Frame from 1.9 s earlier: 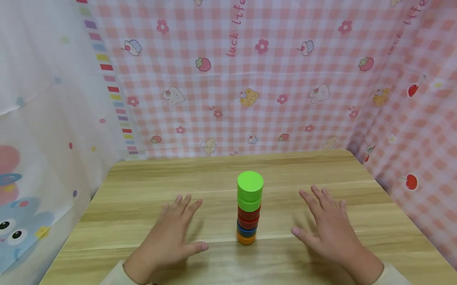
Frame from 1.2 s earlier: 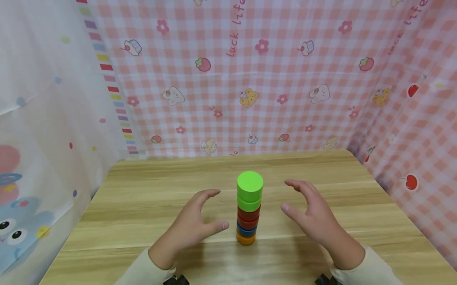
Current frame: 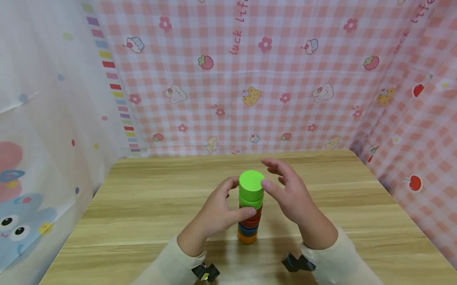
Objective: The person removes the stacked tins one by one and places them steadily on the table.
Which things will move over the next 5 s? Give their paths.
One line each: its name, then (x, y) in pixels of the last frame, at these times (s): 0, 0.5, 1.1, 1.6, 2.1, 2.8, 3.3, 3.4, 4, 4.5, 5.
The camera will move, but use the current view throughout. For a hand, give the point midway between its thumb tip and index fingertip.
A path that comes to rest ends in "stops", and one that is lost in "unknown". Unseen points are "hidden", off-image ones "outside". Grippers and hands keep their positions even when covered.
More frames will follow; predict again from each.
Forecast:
green round tin: (251, 184) (251, 184) (252, 185) (265, 174) (269, 168) (265, 171) (264, 172) (264, 173) (263, 175) (262, 177) (261, 178)
right hand: (259, 169) (251, 175) (247, 180) (259, 170) (263, 164) (260, 168) (258, 169) (258, 169) (258, 171) (257, 173) (257, 175)

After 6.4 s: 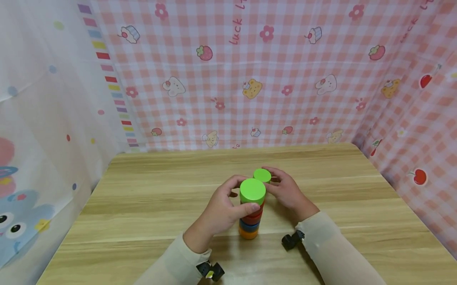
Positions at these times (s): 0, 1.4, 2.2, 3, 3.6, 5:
green round tin: (262, 177) (262, 183) (264, 184) (267, 188) stops
right hand: (259, 173) (257, 180) (259, 181) (261, 169) (260, 166) (258, 164)

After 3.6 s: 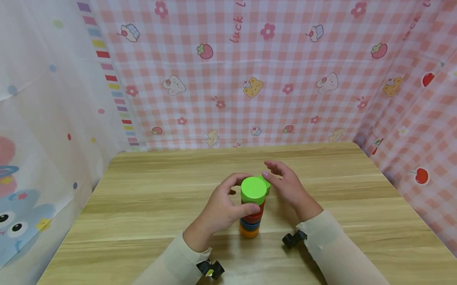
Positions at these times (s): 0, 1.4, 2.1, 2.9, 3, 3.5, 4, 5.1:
green round tin: (253, 191) (253, 191) (253, 191) (253, 191) (253, 191) (253, 191) (254, 190) (261, 183)
right hand: (261, 165) (259, 163) (256, 165) (249, 181) (249, 182) (246, 188) (248, 187) (254, 179)

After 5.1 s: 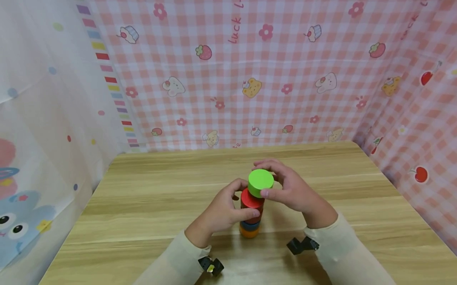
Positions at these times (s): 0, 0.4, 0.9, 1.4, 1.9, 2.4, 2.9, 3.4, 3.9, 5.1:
green round tin: (261, 183) (264, 180) (267, 176) (271, 172) (273, 170) (275, 169) (276, 169) (278, 166) (280, 166) (283, 165)
right hand: (253, 179) (256, 176) (260, 172) (264, 167) (267, 166) (269, 164) (270, 164) (272, 162) (273, 162) (276, 161)

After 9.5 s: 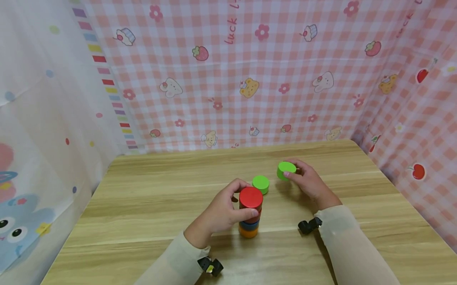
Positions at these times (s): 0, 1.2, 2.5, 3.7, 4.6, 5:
green round tin: (286, 171) (285, 174) (281, 178) (280, 182) stops
right hand: (280, 166) (279, 169) (275, 174) (275, 177) (276, 170) (279, 161)

